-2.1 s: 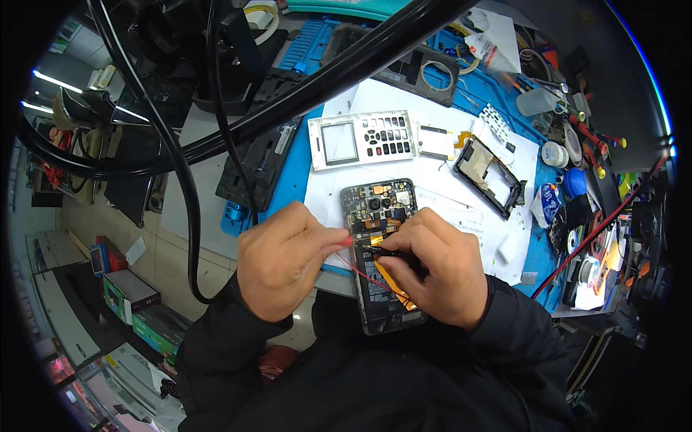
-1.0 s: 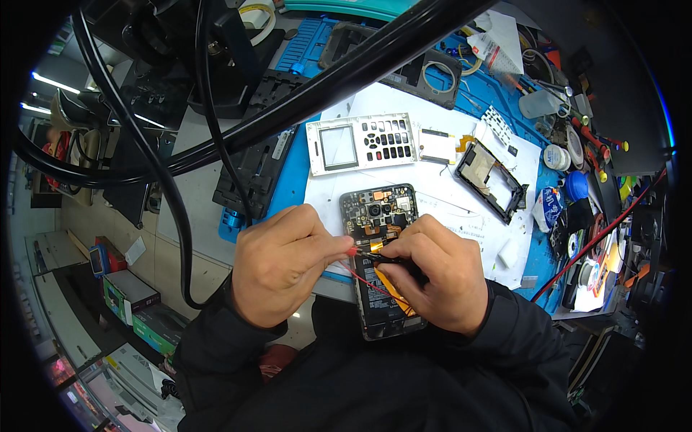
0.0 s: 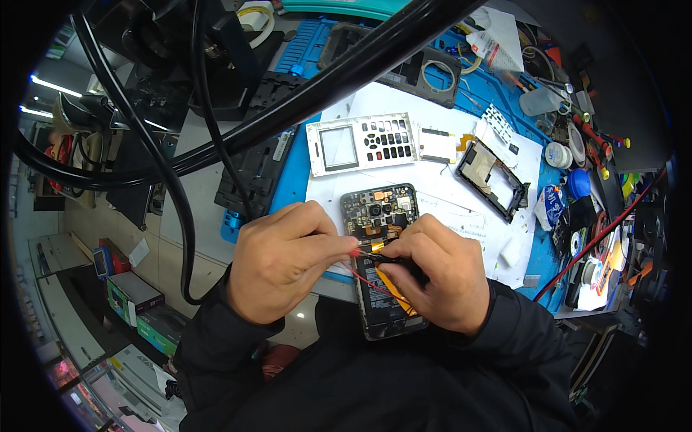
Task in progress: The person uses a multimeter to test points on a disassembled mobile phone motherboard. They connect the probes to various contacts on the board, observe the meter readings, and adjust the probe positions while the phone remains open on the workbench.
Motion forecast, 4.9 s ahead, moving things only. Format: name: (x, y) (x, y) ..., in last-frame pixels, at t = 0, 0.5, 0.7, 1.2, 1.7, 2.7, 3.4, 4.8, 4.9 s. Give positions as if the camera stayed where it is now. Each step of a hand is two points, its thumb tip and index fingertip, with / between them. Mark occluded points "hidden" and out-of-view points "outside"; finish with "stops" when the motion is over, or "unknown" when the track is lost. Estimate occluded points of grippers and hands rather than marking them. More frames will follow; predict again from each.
red test clip: (355, 253) (354, 252) (354, 253) (343, 251) (346, 272) stops
black test clip: (385, 258) (386, 258) (385, 259) (385, 252) (387, 239) hidden hidden hidden hidden
left hand: (337, 254)/(352, 242) (339, 256)/(349, 241) (341, 256)/(349, 241) (338, 258)/(351, 220) (332, 237)/(333, 210) (314, 209)/(305, 214) (300, 216)/(270, 239) (341, 286)/(354, 305) (340, 286)/(353, 304)

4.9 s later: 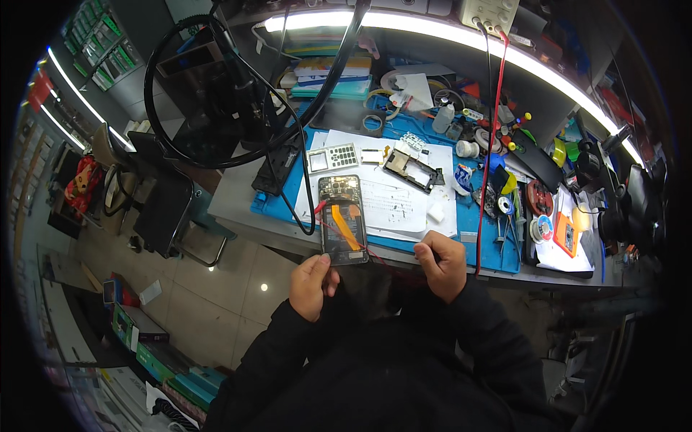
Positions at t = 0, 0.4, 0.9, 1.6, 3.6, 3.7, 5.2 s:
opened black smartphone: (343, 220) (342, 219) (340, 220) (324, 212) (304, 199) stops
red and black power cable: (480, 232) (480, 232) (474, 264) (435, 260) (381, 231) stops
left hand: (322, 255)/(333, 275) (317, 251)/(328, 271) (314, 248)/(324, 263) (293, 239)/(303, 251) (385, 275)/(385, 274) (391, 277)/(391, 276) (523, 247)/(531, 241)
right hand: (413, 245)/(420, 256) (423, 306)/(422, 309) (414, 287)/(413, 285) (365, 306)/(369, 300) (388, 332)/(388, 313) (404, 338)/(404, 320) (549, 268)/(552, 264)

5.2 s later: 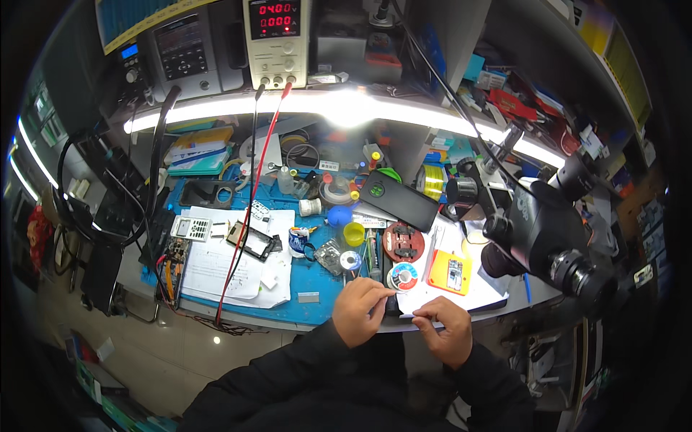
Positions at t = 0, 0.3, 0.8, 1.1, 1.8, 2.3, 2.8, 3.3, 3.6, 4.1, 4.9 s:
corded soldering iron: hidden hidden (395, 10) outside (421, 13) (398, 28) (405, 61) (402, 54) (401, 52) (435, 40) (446, 42)
left hand: (386, 297)/(392, 291) (388, 305)/(391, 301) (391, 305)/(399, 298) (395, 310)/(404, 302) (396, 307)/(402, 304) stops
right hand: (415, 318)/(419, 313) (379, 300)/(381, 293) (354, 22)/(380, 16) outside/(387, 1) (403, 4)/(402, 5) (397, 31)/(393, 19) (397, 58)/(394, 48) (392, 51)/(393, 40) (394, 44)/(396, 35) (416, 37)/(418, 52) (426, 37)/(425, 55)

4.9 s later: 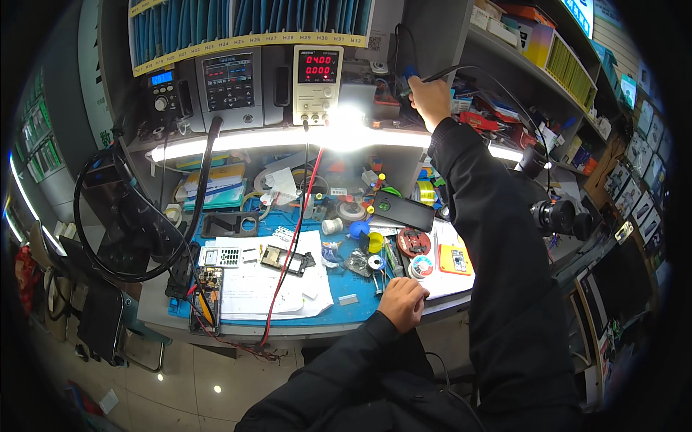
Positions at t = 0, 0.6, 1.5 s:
corded soldering iron: (426, 81) (430, 75) (630, 115)
left hand: (420, 298)/(425, 294) (419, 297)/(423, 294) (408, 289)/(414, 282)
right hand: (411, 79)/(410, 93) (416, 72)/(414, 85) (631, 101)/(629, 121)

